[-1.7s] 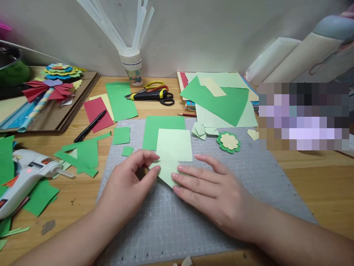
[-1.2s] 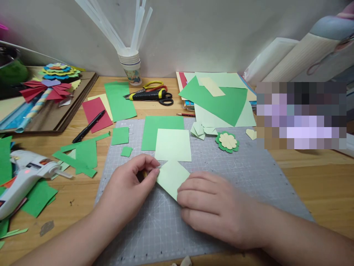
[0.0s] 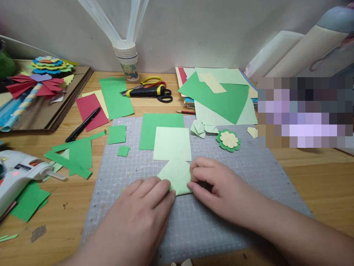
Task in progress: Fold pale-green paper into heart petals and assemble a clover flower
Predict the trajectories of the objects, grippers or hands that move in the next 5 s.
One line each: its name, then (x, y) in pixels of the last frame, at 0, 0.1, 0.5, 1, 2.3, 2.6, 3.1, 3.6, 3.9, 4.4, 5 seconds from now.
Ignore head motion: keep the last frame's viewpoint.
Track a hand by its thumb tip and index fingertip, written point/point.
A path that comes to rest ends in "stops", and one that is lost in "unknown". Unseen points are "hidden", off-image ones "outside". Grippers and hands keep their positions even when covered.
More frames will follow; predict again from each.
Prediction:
left hand: (167, 206)/(176, 205) (166, 207)/(179, 200) (165, 214)/(180, 197) (164, 217)/(180, 196) (166, 217)/(177, 200) (168, 218)/(178, 200) (167, 219)/(180, 195) (167, 221)/(180, 194) (169, 222)/(181, 195) (176, 211)/(186, 193) (174, 201)/(176, 205)
right hand: (190, 182)/(199, 193) (191, 180)/(200, 191) (192, 179)/(196, 186) (192, 178)/(194, 185) (192, 178)/(194, 184) (193, 179)/(195, 185) (193, 179)/(194, 184) (193, 178)/(193, 184) (189, 205)/(179, 192) (215, 221)/(196, 191) (193, 195)/(197, 196)

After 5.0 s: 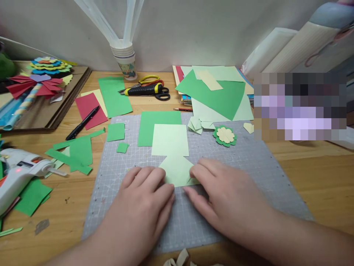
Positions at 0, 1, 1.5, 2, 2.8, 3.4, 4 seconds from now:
pale-green origami paper: (178, 171) (180, 183) (171, 171) stops
left hand: (171, 193)/(174, 197) (168, 193)/(176, 200) (174, 193)/(178, 198) (173, 194)/(173, 202) (166, 177)/(162, 182) (164, 176)/(161, 181) (167, 175)/(160, 180)
right hand: (190, 188)/(194, 189) (195, 186)/(187, 192) (190, 169)/(176, 170) (190, 192)/(182, 197) (190, 195)/(178, 197) (191, 198)/(177, 194) (191, 203)/(174, 193)

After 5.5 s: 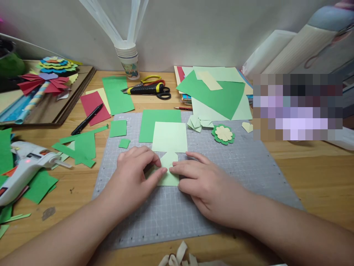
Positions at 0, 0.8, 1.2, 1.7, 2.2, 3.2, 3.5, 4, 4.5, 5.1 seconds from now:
pale-green origami paper: (169, 169) (172, 164) (172, 164) (170, 173) (170, 171) (166, 174) (173, 172) (177, 177) (172, 179) (171, 173)
left hand: (164, 169)/(159, 171) (168, 174)/(165, 178) (169, 174)/(159, 179) (178, 180)/(173, 186) (178, 180)/(175, 187) (169, 174)/(172, 185) (171, 178)/(169, 153) (162, 176)/(169, 182) (162, 181)/(163, 190) (165, 180)/(161, 186)
right hand: (188, 186)/(185, 196) (176, 168)/(177, 180) (174, 172)/(173, 183) (172, 181)/(176, 192) (175, 178)/(178, 192) (180, 173)/(186, 182) (189, 170)/(191, 179) (186, 181)/(185, 190) (180, 183)/(181, 188) (182, 178)/(183, 183)

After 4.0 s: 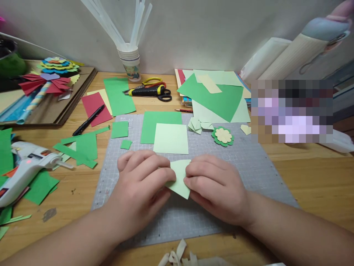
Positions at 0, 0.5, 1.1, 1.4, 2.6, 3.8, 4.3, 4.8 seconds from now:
pale-green origami paper: (179, 177) (174, 179) (173, 174) (173, 174) (173, 174) (175, 174) (174, 175) (171, 175)
left hand: (165, 177)/(172, 183) (164, 182)/(165, 191) (167, 181)/(163, 187) (167, 175)/(161, 184) (166, 174)/(163, 178) (156, 170)/(173, 174) (158, 171)/(174, 174) (172, 185)/(177, 174)
right hand: (188, 182)/(188, 190) (182, 183)/(183, 189) (183, 179)/(185, 184) (183, 173)/(185, 180) (182, 171)/(187, 178) (173, 204)/(164, 185) (193, 191)/(193, 198) (181, 179)/(179, 179)

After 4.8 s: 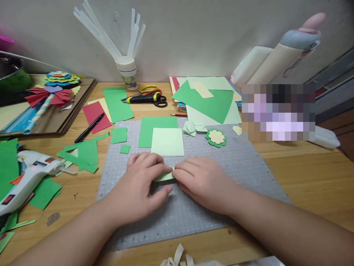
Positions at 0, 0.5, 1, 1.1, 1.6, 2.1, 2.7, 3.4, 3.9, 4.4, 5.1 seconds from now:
pale-green origami paper: (168, 176) (172, 185) (168, 188) (167, 188) (171, 189) (172, 191) (173, 194) (174, 192) (173, 186) (176, 187) (174, 191)
left hand: (169, 185)/(173, 175) (166, 177)/(167, 183) (165, 178)/(163, 186) (165, 178)/(162, 190) (169, 179)/(166, 188) (169, 180)/(165, 189) (175, 190)/(168, 193) (173, 185)/(168, 188) (168, 175)/(164, 185) (172, 184)/(174, 180) (173, 184)/(170, 191)
right hand: (178, 180)/(176, 180) (176, 179)/(178, 188) (175, 190)/(173, 193) (174, 190)/(173, 194) (173, 184)/(176, 189) (173, 183)/(177, 192) (175, 186)/(179, 195) (176, 189)/(183, 198) (179, 176)/(182, 185) (178, 179)/(180, 183) (176, 184)/(181, 193)

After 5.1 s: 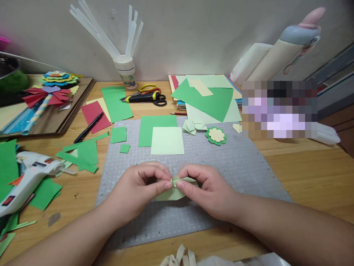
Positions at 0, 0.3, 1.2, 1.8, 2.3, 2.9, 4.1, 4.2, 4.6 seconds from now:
pale-green origami paper: (174, 190) (174, 191) (176, 202) (180, 193) (185, 184) (190, 176) (191, 184) stops
left hand: (173, 182)/(171, 190) (173, 183)/(170, 191) (175, 195)/(172, 202) (174, 184)/(166, 198) (173, 182)/(167, 193) (175, 184)/(178, 186) (177, 188)/(173, 193) stops
right hand: (177, 183)/(182, 191) (177, 184)/(182, 193) (176, 192)/(180, 200) (174, 183)/(181, 189) (174, 185)/(176, 186) (178, 175)/(184, 186) (177, 184)/(179, 189) stops

